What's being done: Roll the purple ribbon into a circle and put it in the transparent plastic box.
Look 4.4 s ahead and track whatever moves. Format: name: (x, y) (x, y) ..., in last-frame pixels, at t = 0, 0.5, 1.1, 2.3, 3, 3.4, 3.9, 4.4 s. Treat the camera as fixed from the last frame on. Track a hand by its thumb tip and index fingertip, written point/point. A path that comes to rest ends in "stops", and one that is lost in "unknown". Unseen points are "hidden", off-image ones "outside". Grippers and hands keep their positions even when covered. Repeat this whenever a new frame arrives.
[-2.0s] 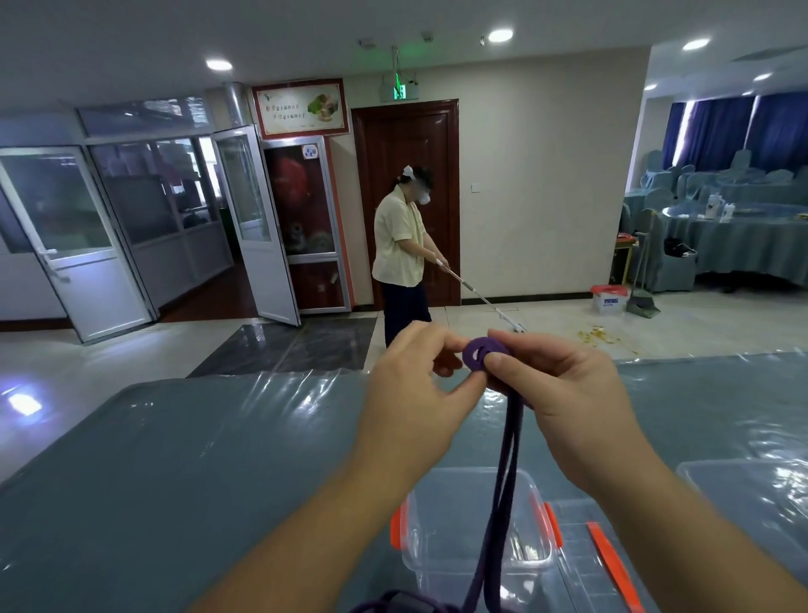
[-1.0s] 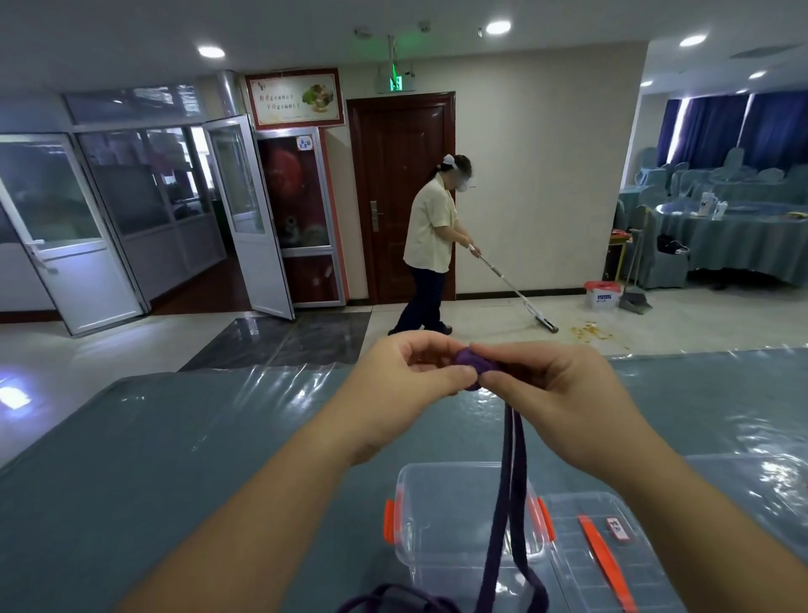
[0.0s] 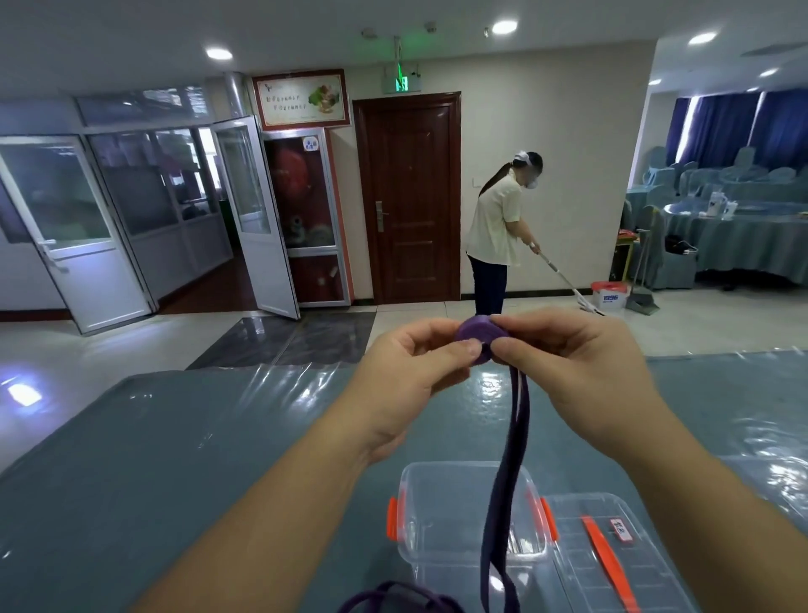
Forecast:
purple ribbon: (481, 340) (480, 338) (489, 349) (480, 319) (479, 336) (478, 321) (469, 322) (476, 306)
left hand: (474, 350)/(482, 331) (472, 342)/(478, 325) (481, 349)/(484, 332) (472, 330)/(477, 309) (473, 341)/(478, 316) (472, 332)/(473, 305) (473, 325)/(474, 297) (475, 315)/(472, 283)
right hand: (498, 345)/(490, 318) (494, 346)/(483, 311) (496, 352)/(482, 325) (508, 324)/(493, 285) (493, 338)/(480, 306) (502, 325)/(493, 289) (494, 321)/(485, 284) (503, 311)/(498, 272)

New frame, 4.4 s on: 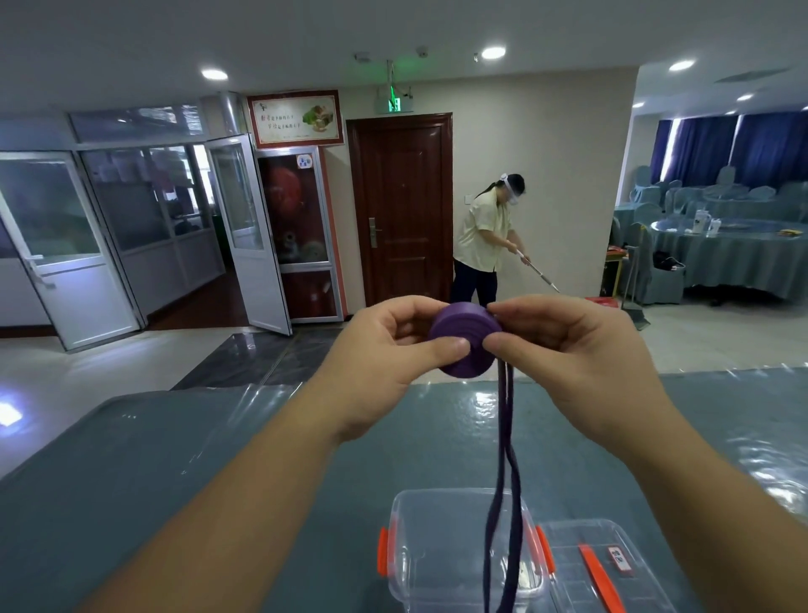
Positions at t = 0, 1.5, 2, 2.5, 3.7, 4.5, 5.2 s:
purple ribbon: (465, 340) (469, 361) (468, 358) (468, 333) (468, 351) (465, 337) (468, 355)
left hand: (464, 348)/(461, 314) (472, 365)/(473, 331) (471, 357)/(470, 332) (465, 338)/(464, 311) (465, 357)/(466, 321) (470, 345)/(468, 307) (472, 363)/(470, 324)
right hand: (492, 347)/(487, 305) (493, 359)/(483, 320) (496, 356)/(488, 319) (511, 340)/(504, 298) (509, 346)/(503, 308) (509, 337)/(502, 298) (505, 348)/(496, 312)

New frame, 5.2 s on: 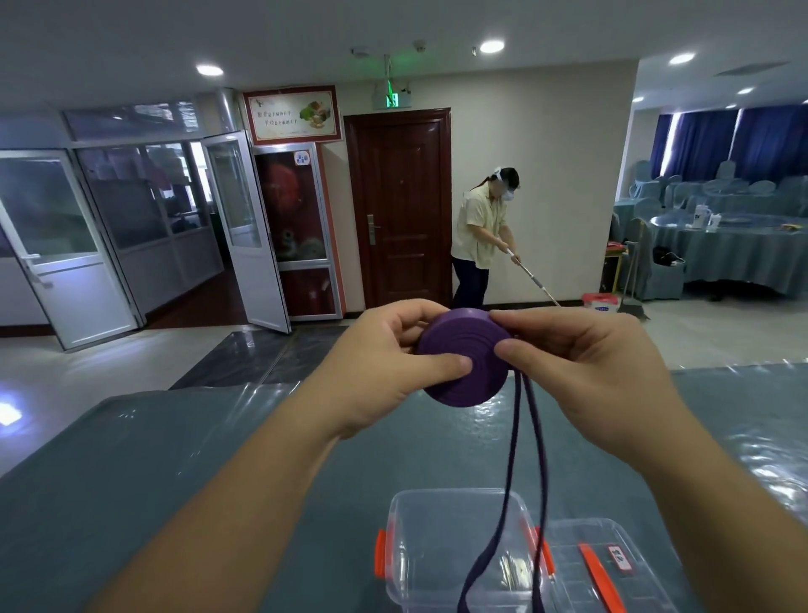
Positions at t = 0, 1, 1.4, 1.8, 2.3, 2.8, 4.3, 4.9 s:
purple ribbon: (463, 358) (469, 341) (463, 340) (469, 337) (474, 347) (475, 374) (477, 365) (480, 359)
left hand: (467, 365)/(466, 324) (461, 342)/(466, 312) (462, 348)/(457, 317) (464, 348)/(459, 313) (476, 360)/(468, 323) (480, 376)/(479, 336) (474, 364)/(471, 326) (473, 362)/(468, 325)
right hand: (502, 351)/(492, 313) (521, 345)/(508, 296) (524, 337)/(513, 297) (520, 340)/(510, 294) (523, 337)/(516, 299) (509, 350)/(502, 318) (521, 348)/(509, 307) (536, 336)/(520, 298)

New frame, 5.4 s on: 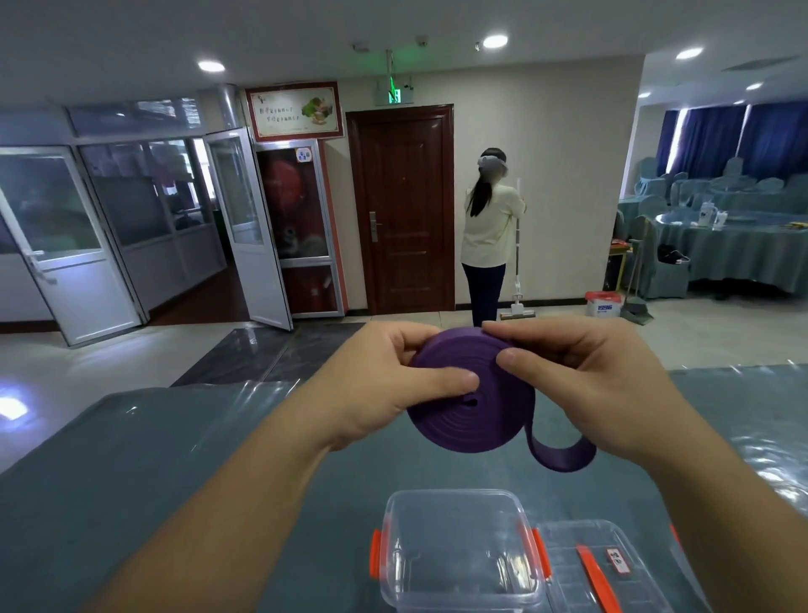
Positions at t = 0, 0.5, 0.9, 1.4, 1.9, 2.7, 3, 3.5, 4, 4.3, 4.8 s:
purple ribbon: (471, 389) (468, 379) (471, 376) (479, 390) (492, 426) (461, 482) (452, 504) (460, 544) (454, 581) (455, 570) (457, 575)
left hand: (469, 375)/(474, 345) (465, 378)/(463, 334) (465, 374)/(462, 338) (478, 385)/(471, 365) (494, 419)/(486, 401) (457, 473)/(454, 468) (451, 496)/(451, 495) (438, 522)/(447, 535) (443, 567)/(428, 583) (440, 561)/(430, 571) (439, 564)/(432, 571)
right hand: (507, 358)/(489, 326) (527, 362)/(510, 320) (540, 350)/(515, 317) (540, 377)/(526, 343) (555, 400)/(535, 381) (503, 475)/(494, 462) (477, 510)/(471, 488) (484, 544)/(478, 526) (473, 568)/(467, 559) (475, 560)/(468, 551) (476, 564)/(483, 565)

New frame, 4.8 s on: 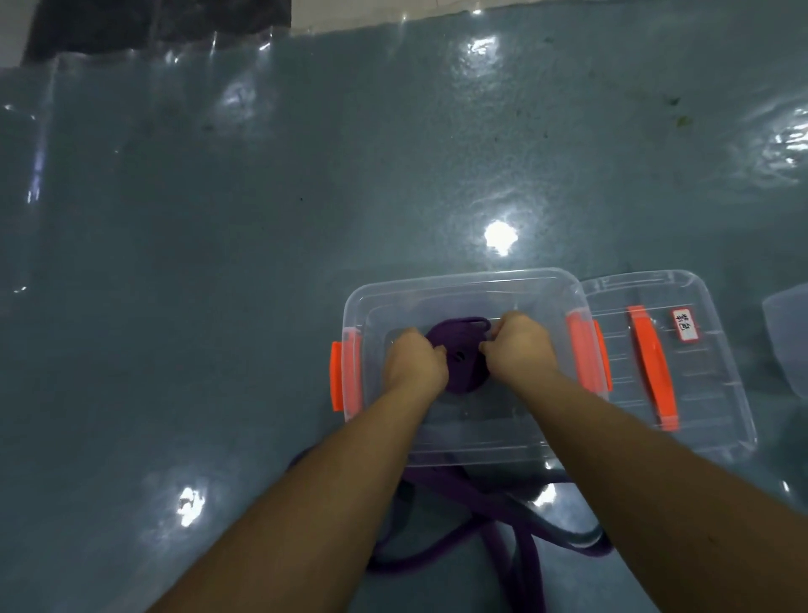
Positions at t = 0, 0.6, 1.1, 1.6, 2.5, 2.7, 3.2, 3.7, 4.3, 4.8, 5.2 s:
purple ribbon: (482, 508) (482, 508) (482, 508) (449, 503) outside outside hidden hidden hidden hidden hidden
left hand: (435, 346)/(425, 350) (439, 389)/(437, 361) (420, 538)/(433, 517) outside/(382, 612) unknown
right hand: (486, 344)/(494, 340) (509, 371)/(492, 352) (507, 527)/(494, 514) outside unknown

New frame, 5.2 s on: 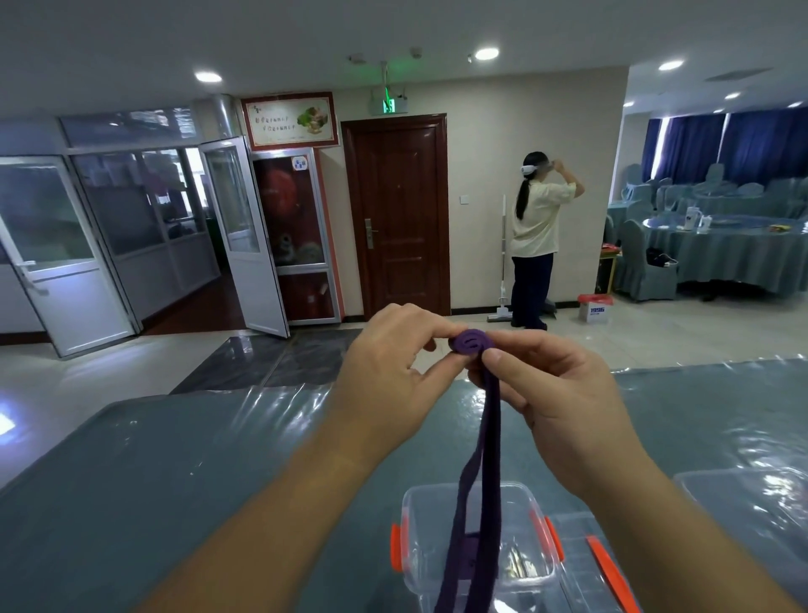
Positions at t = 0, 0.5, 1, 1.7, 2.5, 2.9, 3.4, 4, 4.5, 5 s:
purple ribbon: (480, 373) (492, 363) (497, 359) (490, 368) (497, 378) (497, 366) (493, 368) (489, 367) (493, 350) (492, 338)
left hand: (464, 348)/(461, 331) (474, 357)/(479, 322) (485, 356)/(480, 351) (481, 370)/(485, 352) (490, 380)/(491, 363) (488, 371)/(493, 358) (486, 370)/(492, 356) (485, 367)/(484, 352) (486, 355)/(487, 332) (478, 346)/(481, 325)
right hand: (497, 359)/(481, 337) (502, 355)/(497, 334) (497, 364)/(489, 335) (499, 373)/(483, 347) (498, 384)/(496, 355) (515, 370)/(503, 342) (504, 369)/(494, 344) (500, 367)/(496, 342) (507, 354)/(509, 318) (511, 344)/(509, 307)

